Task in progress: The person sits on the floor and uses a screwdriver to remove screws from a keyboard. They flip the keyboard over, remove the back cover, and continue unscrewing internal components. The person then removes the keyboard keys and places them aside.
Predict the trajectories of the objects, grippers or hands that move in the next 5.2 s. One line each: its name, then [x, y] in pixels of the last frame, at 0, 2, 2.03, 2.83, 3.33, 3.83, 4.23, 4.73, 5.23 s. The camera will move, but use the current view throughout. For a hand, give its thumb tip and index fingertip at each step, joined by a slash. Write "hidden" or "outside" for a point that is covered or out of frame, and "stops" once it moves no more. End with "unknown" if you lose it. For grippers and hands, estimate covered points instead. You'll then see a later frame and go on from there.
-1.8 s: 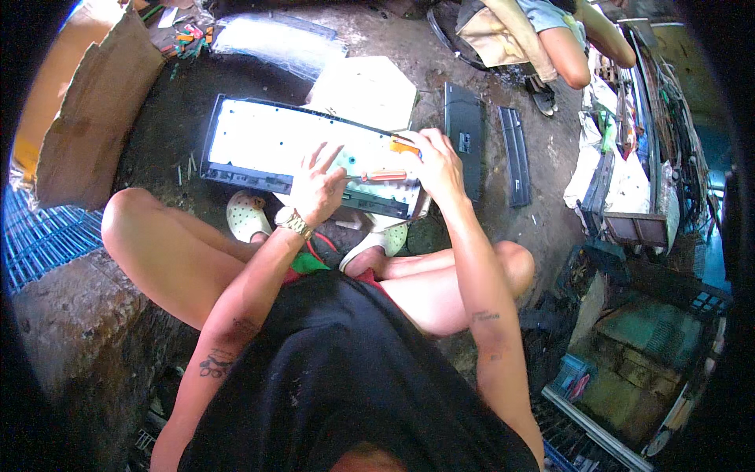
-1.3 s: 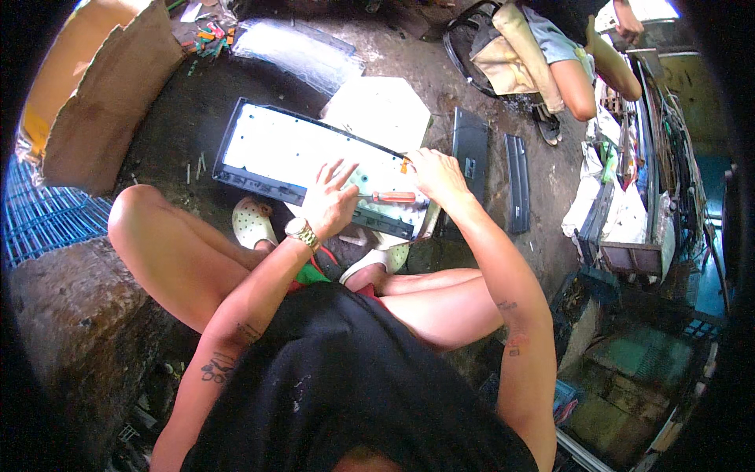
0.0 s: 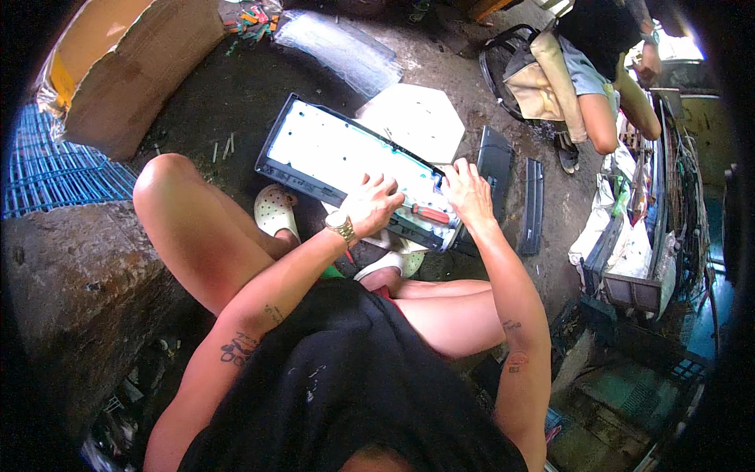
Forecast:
black keyboard casing: [357, 172] [369, 170] [369, 170] [340, 184] [346, 189] [351, 192] [381, 189] stops
red-handled screwdriver: [423, 212] [425, 207] [425, 206] hidden hidden [251, 93] [283, 101] [295, 108] [292, 108]
small orange piece: hidden [326, 38] [300, 27] hidden hidden hidden hidden hidden hidden
white rubber membrane: [352, 164] [359, 164] [358, 164] outside hidden hidden hidden hidden hidden
clear circuit film with blue dots: hidden hidden hidden [346, 185] [346, 185] [346, 185] [383, 184] stops
right hand: [447, 183]/[448, 172] [431, 97]/[427, 90] [427, 89]/[425, 77] [400, 204]/[410, 185] [443, 205]/[444, 195] [436, 207]/[451, 193] [400, 208]/[405, 196] [300, 198]/[305, 163] [325, 152]/[329, 144]

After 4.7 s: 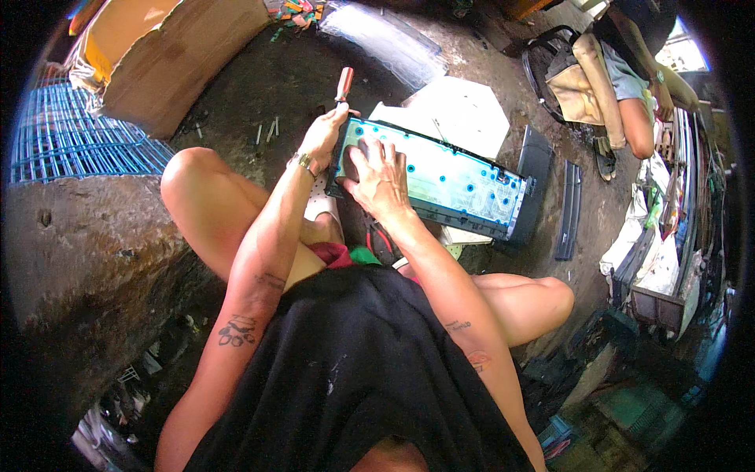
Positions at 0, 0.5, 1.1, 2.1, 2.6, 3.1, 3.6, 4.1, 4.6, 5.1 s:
red-handled screwdriver: [343, 93] [341, 93] [358, 52] outside outside outside [306, 91] [336, 112] stops
clear circuit film with blue dots: [429, 175] [432, 174] [639, 131] [421, 36] [389, 39] [380, 39] stops
left hand: [345, 105]/[358, 118] [347, 108]/[357, 120] [365, 83]/[377, 98] outside [358, 6]/[351, 5] outside [316, 108]/[326, 115] [345, 131]/[347, 145] [352, 133]/[358, 141] [344, 133]/[342, 140]
right hand: [346, 181]/[353, 148] [375, 137]/[379, 129] [648, 147]/[663, 132] [429, 198]/[427, 190] [407, 210]/[403, 203] [451, 220]/[448, 211] [454, 179]/[454, 166] [373, 134]/[370, 121] [367, 128]/[375, 124] [399, 90]/[404, 72]

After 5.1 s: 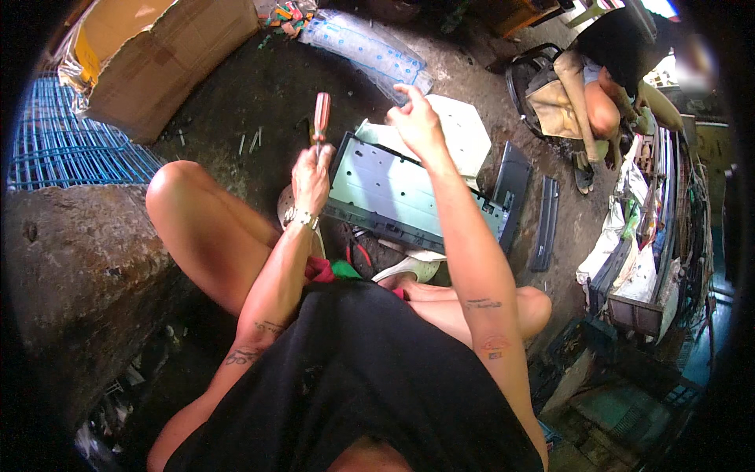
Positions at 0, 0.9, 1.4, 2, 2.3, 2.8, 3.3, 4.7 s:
black keyboard casing: [413, 195] [408, 208] [405, 208] [410, 212] [412, 213] [413, 214] [436, 208] [400, 191]
red-handled screwdriver: [321, 125] [386, 142] [380, 151] hidden hidden hidden hidden [485, 207]
gray metal backplate: [413, 189] [409, 202] [400, 202] [410, 208] [413, 209] [415, 210] [450, 202] [405, 188]
left hand: [328, 149]/[326, 155] [384, 156]/[388, 154] [377, 164]/[386, 165] [371, 153]/[374, 154] [368, 154]/[367, 154] [366, 155]/[362, 156] [367, 148]/[369, 147] [314, 117]/[307, 111]
right hand: [387, 109]/[392, 90] [389, 143]/[394, 131] [390, 162]/[400, 156] [395, 168]/[388, 160] [388, 170]/[384, 154] [387, 165]/[392, 149] [371, 171]/[375, 163] [496, 217]/[493, 207]

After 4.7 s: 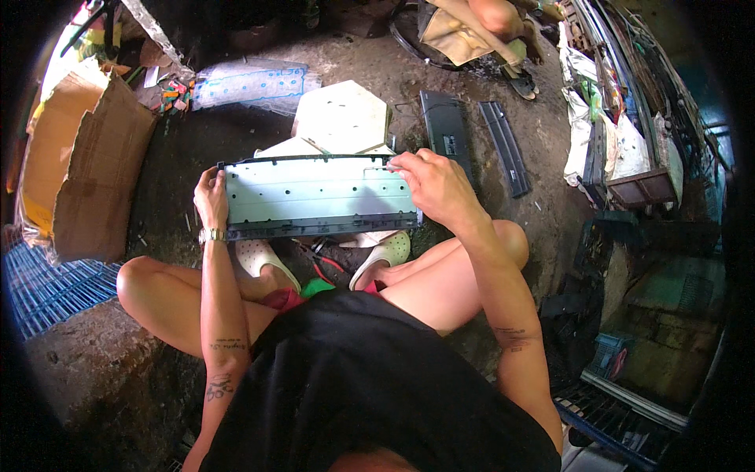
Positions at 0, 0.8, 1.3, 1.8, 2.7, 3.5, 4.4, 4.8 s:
black keyboard casing: [320, 195] [314, 197] [315, 196] [315, 195] [318, 196] [321, 194] [340, 190] [332, 164]
red-handled screwdriver: [389, 168] [370, 154] [372, 150] [374, 150] [377, 150] [444, 174] [441, 187] [443, 200]
left hand: [220, 172]/[216, 169] [368, 176]/[372, 173] [368, 170]/[373, 166] [367, 171]/[368, 171] [360, 174]/[361, 173] [279, 192]/[266, 161] [247, 182]/[242, 179] [198, 175]/[203, 166]
right hand: [406, 171]/[399, 163] [380, 172]/[367, 167] [375, 170]/[373, 158] [369, 179]/[366, 164] [397, 169]/[391, 163] [431, 186]/[440, 178] [429, 189]/[440, 194] [462, 171]/[470, 161]

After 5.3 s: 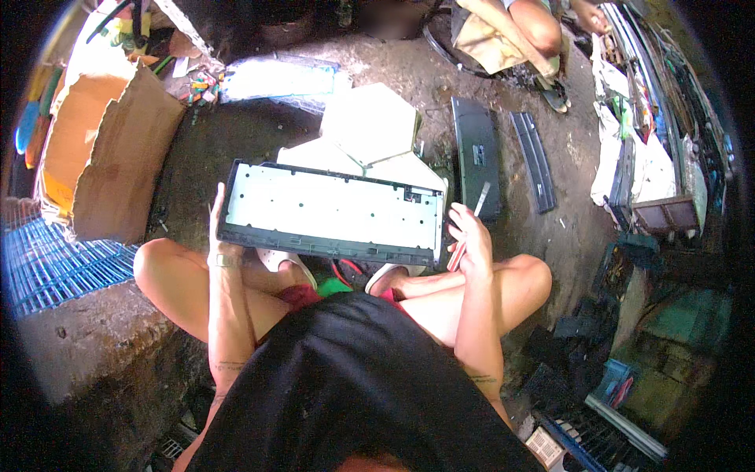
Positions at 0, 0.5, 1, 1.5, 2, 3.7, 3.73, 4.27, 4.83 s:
red-handled screwdriver: [468, 230] [455, 208] [478, 195] [464, 183] [457, 195] [373, 164] [373, 163] [351, 162] [359, 158]
gray metal backplate: [333, 208] [345, 206] [338, 203] [338, 203] [338, 203] [345, 199] [345, 199] [343, 202] [350, 201]
left hand: [220, 185]/[243, 179] [247, 191]/[241, 188] [238, 192]/[230, 195] [238, 192]/[228, 195] [238, 191]/[227, 195] [263, 200]/[261, 201] [262, 200]/[257, 198] [368, 173]/[371, 158] [365, 164]/[365, 157]
right hand: [462, 204]/[454, 203] [455, 216]/[459, 199] [485, 199]/[491, 186] [469, 182]/[477, 173] [467, 189]/[475, 184] [380, 168]/[385, 154] [379, 168]/[385, 154] [348, 164]/[337, 154] [374, 150]/[354, 138]

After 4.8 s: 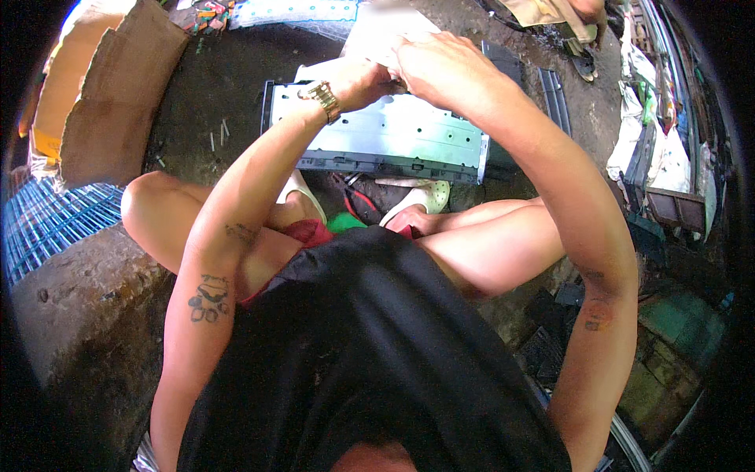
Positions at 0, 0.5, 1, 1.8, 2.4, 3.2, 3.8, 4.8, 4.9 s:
black keyboard casing: [375, 132] [374, 132] [386, 128] [392, 126] stops
red-handled screwdriver: [393, 79] [386, 76] [487, 87] [470, 109] [479, 178] [475, 176] [591, 253] hidden hidden
gray metal backplate: [375, 127] [374, 126] [384, 126] [375, 129] [378, 124] [383, 111] [492, 61] [500, 7] outside
left hand: [395, 88]/[395, 82] [393, 89]/[392, 79] [394, 113]/[394, 98] [394, 150]/[400, 119] [401, 128]/[402, 89] [400, 117]/[393, 77] [362, 32]/[341, 22] [335, 12]/outside [355, 22]/outside
right hand: [417, 68]/[394, 54] [387, 80]/[379, 64] [498, 75]/[496, 72] [476, 103]/[467, 112] [453, 117]/[454, 117] [454, 102]/[465, 108] [593, 138]/[573, 113] [598, 104]/[594, 114] [551, 97]/[557, 98]

